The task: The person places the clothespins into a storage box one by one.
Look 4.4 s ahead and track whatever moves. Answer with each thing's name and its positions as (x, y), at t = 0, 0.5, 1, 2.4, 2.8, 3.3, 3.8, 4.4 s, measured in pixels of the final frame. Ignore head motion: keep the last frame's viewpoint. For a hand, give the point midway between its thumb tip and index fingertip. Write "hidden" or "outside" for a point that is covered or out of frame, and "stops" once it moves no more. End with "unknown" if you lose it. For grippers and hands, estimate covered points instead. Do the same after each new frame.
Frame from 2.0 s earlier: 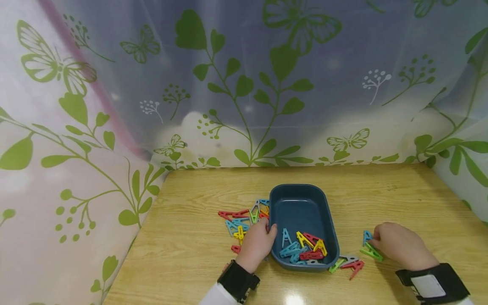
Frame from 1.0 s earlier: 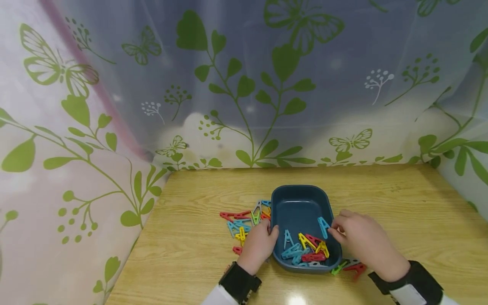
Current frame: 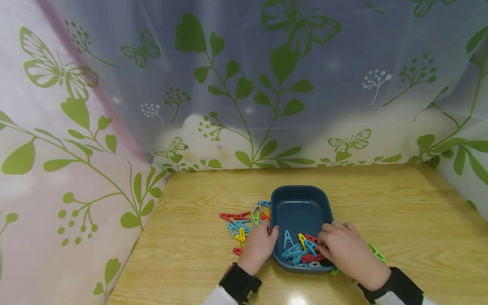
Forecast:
pale grey clothespin: (351, 263) (351, 263) (351, 263) (347, 261) (355, 242) (336, 240) (320, 257) (318, 261)
right hand: (315, 246) (321, 236) (339, 237) (338, 251) (346, 236) (330, 235) (313, 247) (310, 251)

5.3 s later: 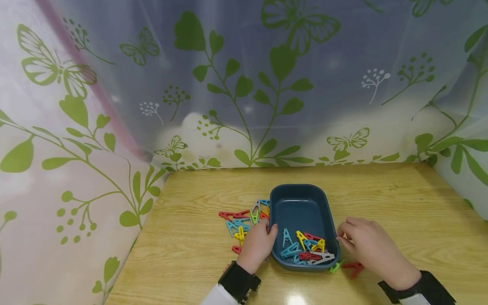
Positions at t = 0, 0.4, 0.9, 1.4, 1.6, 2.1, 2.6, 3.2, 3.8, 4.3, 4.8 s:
green clothespin: (336, 266) (336, 266) (336, 266) (337, 266) (338, 265) (351, 225) (327, 221) (322, 230) (320, 231) (313, 227) (313, 227)
right hand: (333, 236) (337, 250) (340, 255) (338, 255) (339, 253) (351, 225) (331, 222) (324, 228) (324, 229) (341, 233) (335, 260)

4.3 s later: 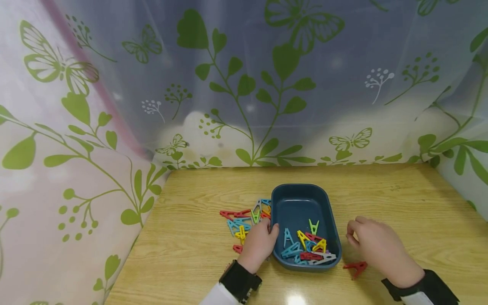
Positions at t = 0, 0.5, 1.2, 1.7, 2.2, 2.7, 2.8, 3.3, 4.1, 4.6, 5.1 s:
red clothespin: (356, 269) (352, 272) hidden hidden (358, 242) (336, 240) (332, 241) hidden hidden (328, 249) (328, 249)
right hand: (343, 233) (336, 260) (340, 263) (342, 253) (346, 232) (325, 231) (322, 233) (310, 244) (311, 249) (317, 237) (344, 221)

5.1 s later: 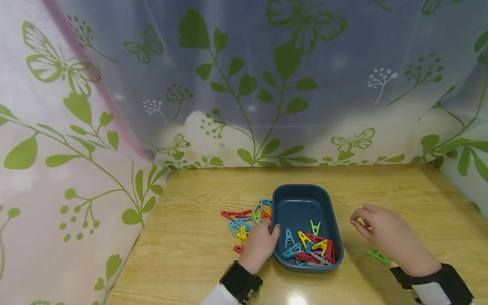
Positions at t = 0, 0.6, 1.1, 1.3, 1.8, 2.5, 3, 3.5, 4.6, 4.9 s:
green clothespin: (377, 255) (377, 255) (377, 255) (378, 256) (375, 249) (357, 222) (325, 235) hidden hidden hidden
right hand: (345, 222) (362, 235) (363, 239) (364, 239) (365, 234) (347, 211) (315, 225) (312, 236) (311, 241) (311, 242)

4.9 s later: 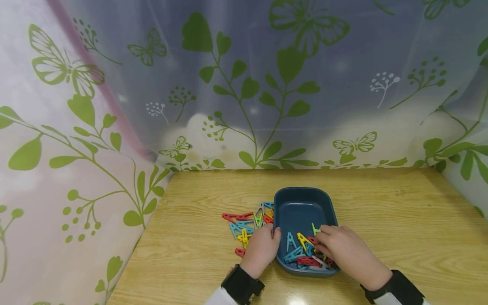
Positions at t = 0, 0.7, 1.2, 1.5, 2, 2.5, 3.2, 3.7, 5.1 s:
left hand: (277, 231) (277, 230) (277, 230) (277, 230) (277, 230) (277, 230) (277, 230) (277, 230) (243, 222)
right hand: (313, 245) (320, 217) (326, 197) (323, 195) (323, 198) (324, 198) (325, 200) stops

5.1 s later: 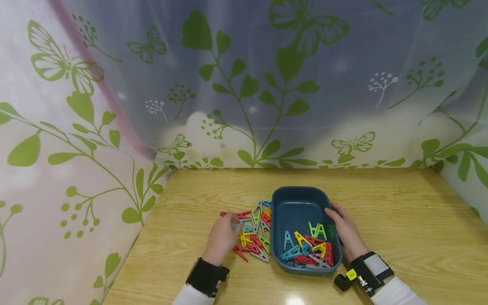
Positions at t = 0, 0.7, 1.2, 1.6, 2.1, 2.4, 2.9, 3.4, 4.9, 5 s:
yellow clothespin: (242, 235) (243, 236) (244, 234) (246, 226) (270, 224) (287, 239) (287, 249) (281, 253) stops
left hand: (241, 221) (246, 235) (244, 233) (244, 221) (263, 220) (279, 232) (282, 241) (281, 241) (259, 238) (259, 239)

